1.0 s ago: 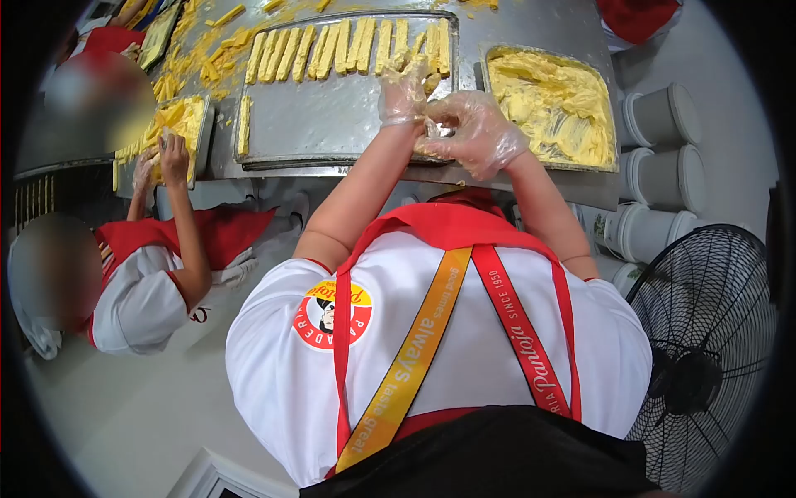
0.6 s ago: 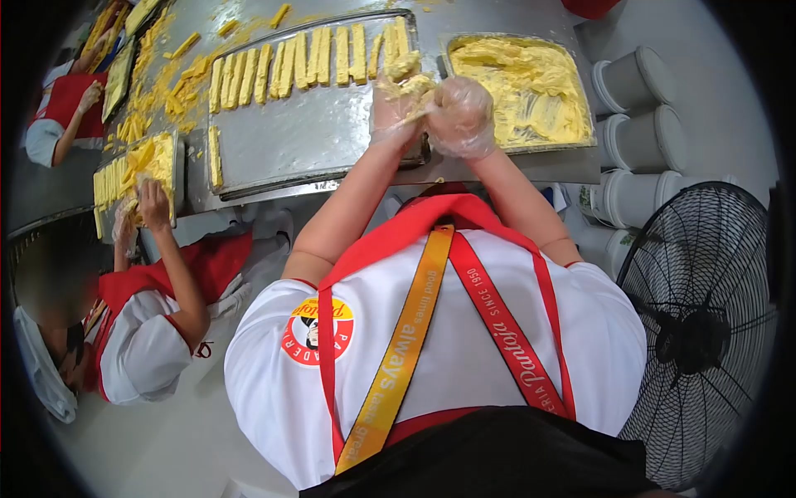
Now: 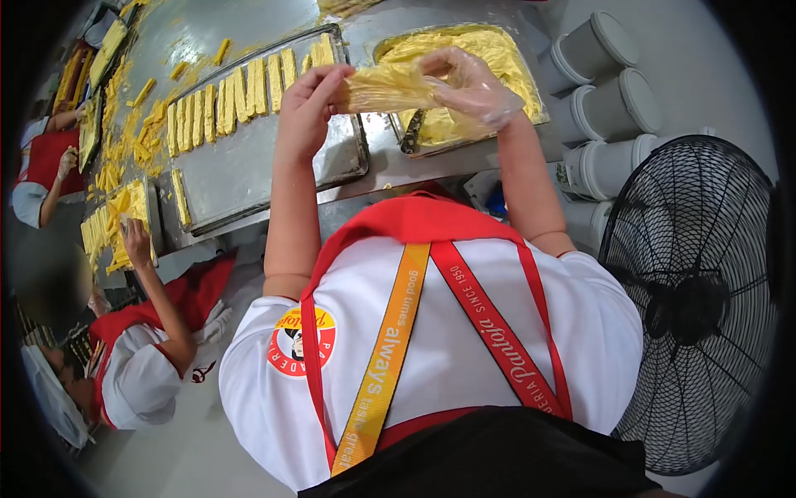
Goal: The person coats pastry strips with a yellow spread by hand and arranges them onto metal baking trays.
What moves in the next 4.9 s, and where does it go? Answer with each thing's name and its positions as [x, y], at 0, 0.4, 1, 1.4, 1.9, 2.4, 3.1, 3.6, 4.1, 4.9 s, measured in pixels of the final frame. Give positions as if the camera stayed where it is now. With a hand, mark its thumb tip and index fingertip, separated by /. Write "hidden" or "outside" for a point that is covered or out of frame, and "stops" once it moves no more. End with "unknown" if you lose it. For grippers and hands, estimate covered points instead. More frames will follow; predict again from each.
clear plastic glove smeared with yellow spread: [388, 90] [434, 69] [401, 114] [376, 65] [408, 33] [497, 21] [544, 95] [540, 124] [448, 142] [572, 115]
left hand: [337, 73]/[345, 67] [398, 35]/[390, 14] [407, 160]/[404, 165] [408, 155]/[408, 160] [419, 146]/[419, 152] [420, 142]/[421, 150] [420, 146]/[420, 157] [411, 159]/[409, 167] [407, 158]/[409, 162] [422, 166]/[422, 169]
right hand: [429, 96]/[424, 64] [442, 75]/[424, 51] [410, 122]/[392, 121] [380, 71]/[367, 65] [403, 33]/[406, 29] [495, 17]/[498, 19] [540, 88]/[545, 86] [526, 132]/[533, 112] [457, 154]/[453, 135] [572, 111]/[572, 107]

